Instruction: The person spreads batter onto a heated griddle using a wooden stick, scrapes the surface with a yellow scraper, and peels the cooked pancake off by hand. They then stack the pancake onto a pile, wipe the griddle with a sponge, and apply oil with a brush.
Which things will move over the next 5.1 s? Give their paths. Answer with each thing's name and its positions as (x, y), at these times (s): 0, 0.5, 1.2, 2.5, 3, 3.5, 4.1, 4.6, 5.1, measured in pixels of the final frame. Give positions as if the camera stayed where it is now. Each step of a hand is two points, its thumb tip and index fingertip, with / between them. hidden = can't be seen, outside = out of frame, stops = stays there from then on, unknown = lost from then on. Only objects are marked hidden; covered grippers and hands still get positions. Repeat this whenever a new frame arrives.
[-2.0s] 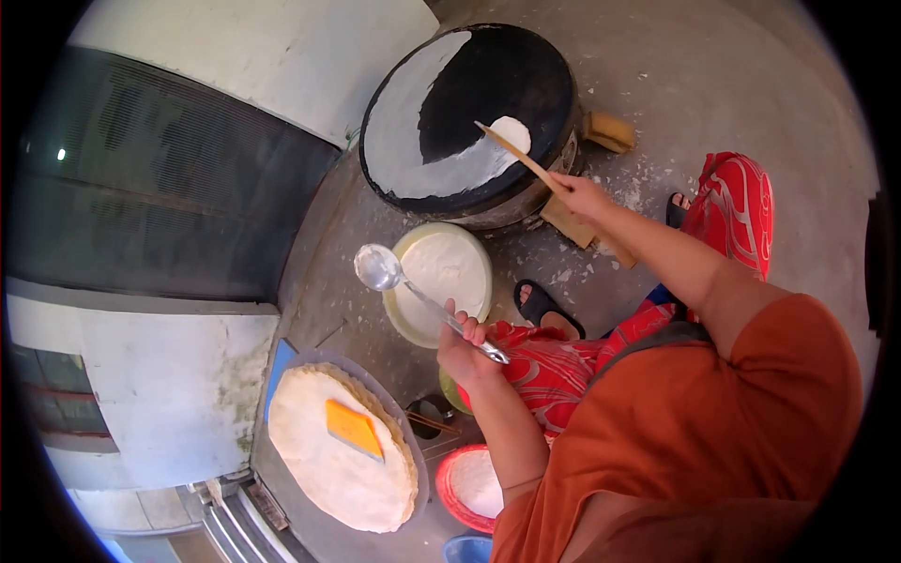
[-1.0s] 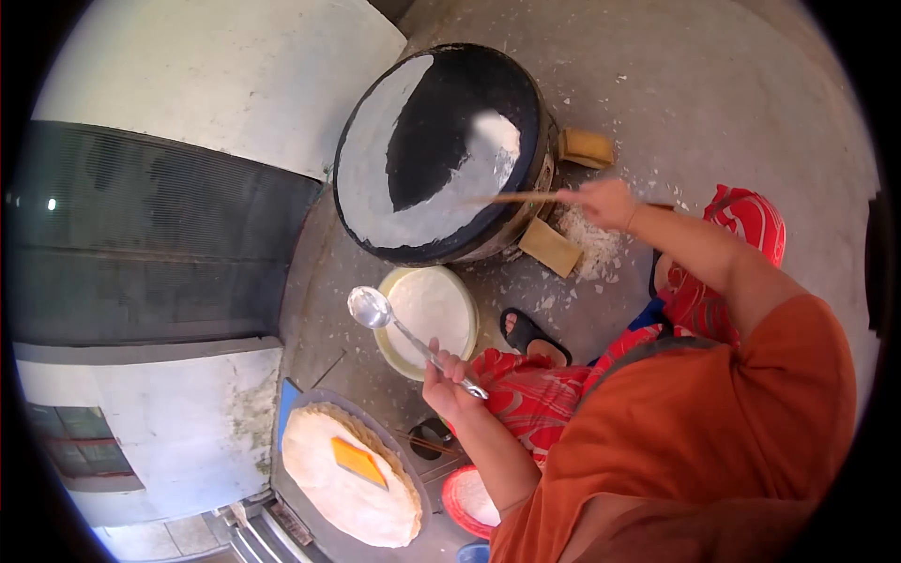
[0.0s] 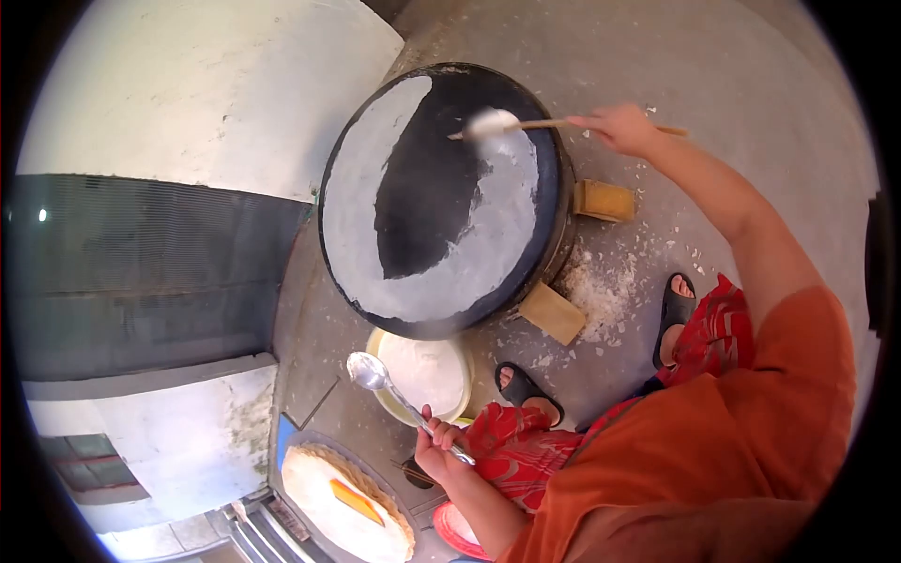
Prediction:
wooden spreading stick: (563, 124) (503, 89) (485, 95) (450, 165) (441, 206) (452, 191) (456, 305) (458, 259) (472, 191)
metal ladle: (405, 404) (404, 393) (404, 388) (397, 423) (398, 425) (397, 427) (401, 429) stops
left hand: (418, 426)/(425, 408) (416, 418)/(421, 399) (421, 415)/(427, 396) (417, 446)/(421, 428) stops
right hand: (605, 132)/(573, 121) (532, 99)/(501, 92) (509, 105)/(500, 98) (471, 169)/(463, 164) (462, 202)/(452, 199) (474, 200)/(465, 197) (473, 300)/(454, 291) (497, 266)/(474, 256) (512, 220)/(492, 200)

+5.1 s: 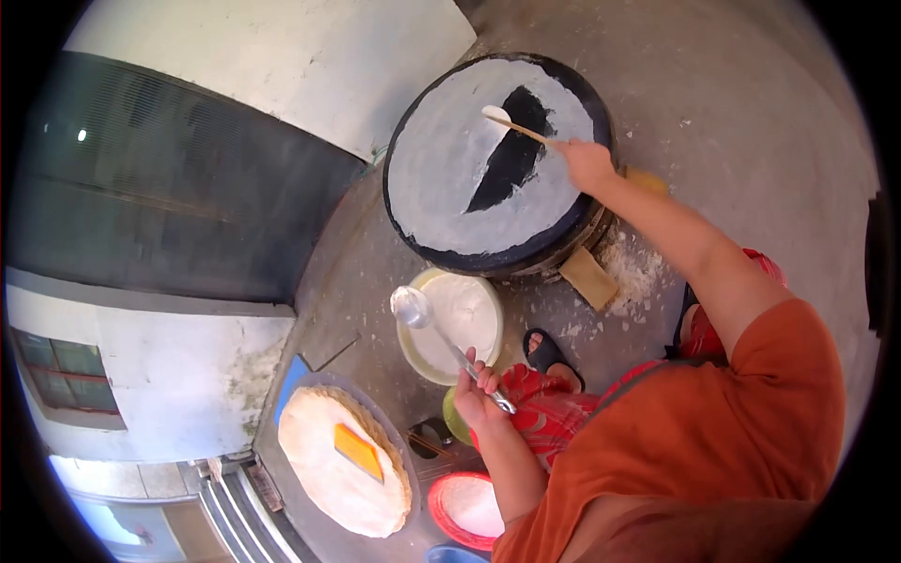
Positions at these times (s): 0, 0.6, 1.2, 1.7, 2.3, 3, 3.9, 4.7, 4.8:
wooden spreading stick: (543, 139) (553, 166) (589, 121) (594, 133) (552, 190) (548, 196) (566, 214) (616, 142) (608, 154)
right hand: (573, 167)/(558, 150) (587, 184)/(574, 167) (606, 122)/(597, 117) (615, 139)/(607, 134) (573, 192)/(565, 187) (583, 220)/(568, 204) (603, 222)/(588, 202) (633, 155)/(625, 147) (629, 161)/(621, 154)

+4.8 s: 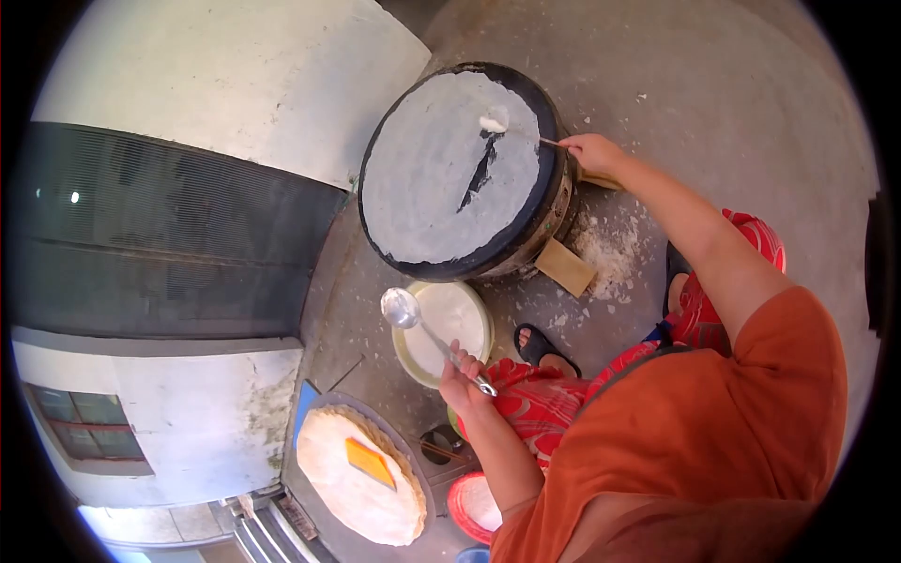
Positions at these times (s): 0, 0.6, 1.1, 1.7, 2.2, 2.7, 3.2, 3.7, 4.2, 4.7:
wooden spreading stick: (553, 144) (563, 149) (549, 206) (531, 234) (496, 241) (550, 219) (532, 256) (534, 261) (534, 255) (514, 266)
metal ladle: (435, 339) (440, 338) (443, 328) (460, 283) (440, 290) (431, 363) (460, 368) stops
left hand: (444, 359)/(453, 342) (451, 356)/(459, 342) (457, 356)/(467, 342) (476, 301)/(491, 302) (445, 313)/(453, 295) (436, 376)/(445, 365) outside unknown
right hand: (574, 146)/(566, 141) (586, 169)/(575, 162) (580, 219)/(568, 212) (553, 246)/(546, 238) (528, 246)/(515, 235) (549, 249)/(542, 241) (570, 270)/(561, 254) (578, 272)/(571, 260) (574, 278)/(560, 251) (574, 298)/(544, 262)

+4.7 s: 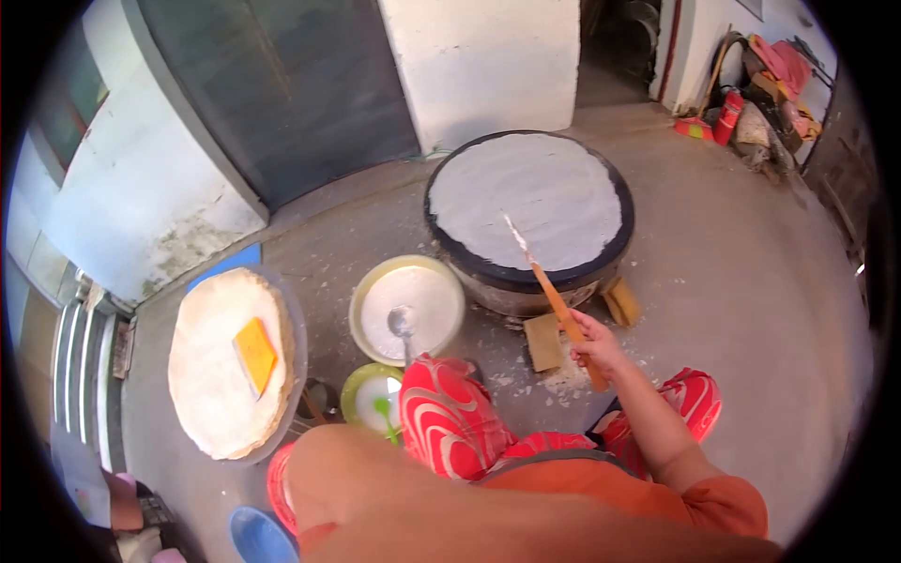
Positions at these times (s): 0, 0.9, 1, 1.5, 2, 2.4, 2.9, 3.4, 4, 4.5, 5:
wooden spreading stick: (550, 294) (584, 256) (587, 245) (549, 213) (531, 202) (537, 218) (541, 227) (535, 232) (562, 226) (584, 239) (574, 263)
right hand: (575, 350)/(571, 310) (594, 292)/(596, 270) (598, 281)/(600, 263) (567, 234)/(562, 223) (544, 213)/(539, 205) (552, 229)/(544, 222) (561, 243)/(553, 237) (554, 246)/(547, 238) (577, 248)/(573, 241) (591, 260)/(588, 250) (600, 301)/(595, 288)

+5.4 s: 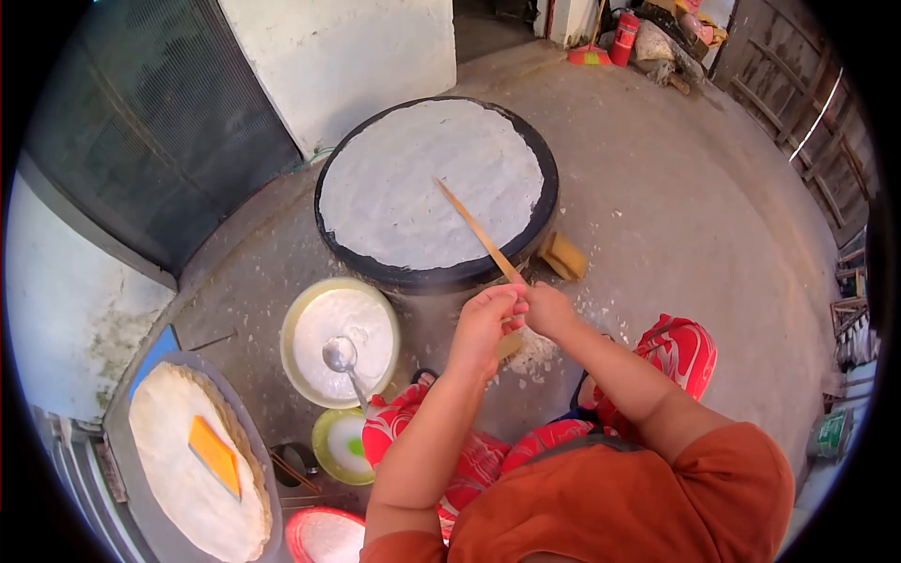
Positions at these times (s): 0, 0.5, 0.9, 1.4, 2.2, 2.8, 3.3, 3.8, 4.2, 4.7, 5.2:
wooden spreading stick: (493, 251) (527, 277) (532, 268) (535, 250) (557, 255) (534, 275) (504, 252) (395, 321) (371, 336) stops
yellow scraper: (214, 455) (214, 455) (214, 455) (214, 455) (214, 455) (214, 455) (214, 455) (214, 455) (214, 455) (212, 453) (193, 444)
right hand: (528, 300)/(516, 279) (571, 303)/(562, 289) (570, 313)/(560, 297) (573, 306)/(567, 285) (584, 289)/(574, 275) (569, 315)/(563, 296) (540, 284)/(527, 269) (422, 344)/(412, 334) (442, 379)/(432, 360) (593, 399)/(590, 388) (528, 376)/(525, 369)

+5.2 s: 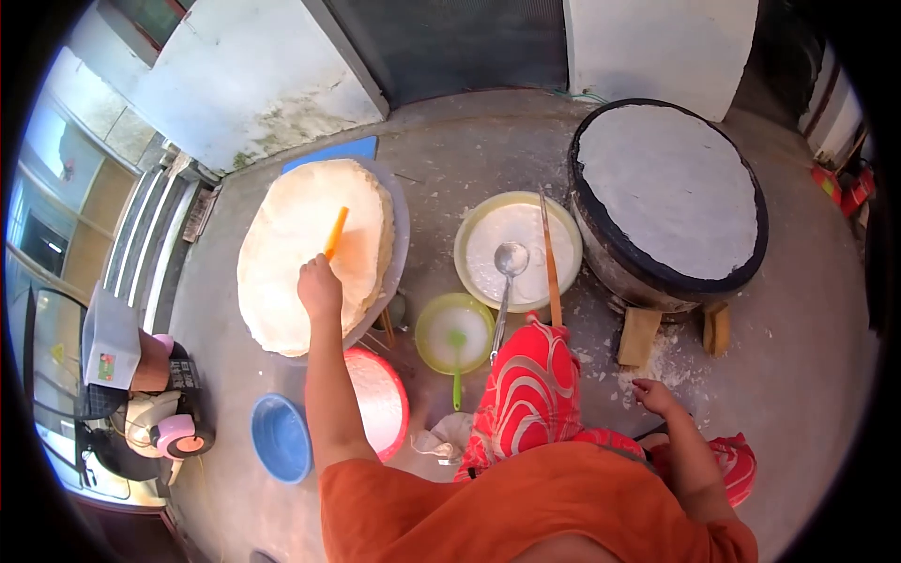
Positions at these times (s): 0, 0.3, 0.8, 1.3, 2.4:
yellow scraper: (335, 235) (483, 245) (759, 273) (770, 190) (562, 131)
left hand: (324, 269)/(325, 266) (433, 285)/(445, 267) (549, 329)/(549, 294) (586, 295)/(573, 273) (588, 263)/(572, 251)
right hand: (634, 391)/(634, 385) (623, 338)/(638, 298) (763, 278)/(779, 269) (773, 190)/(788, 186) (584, 117)/(567, 108)

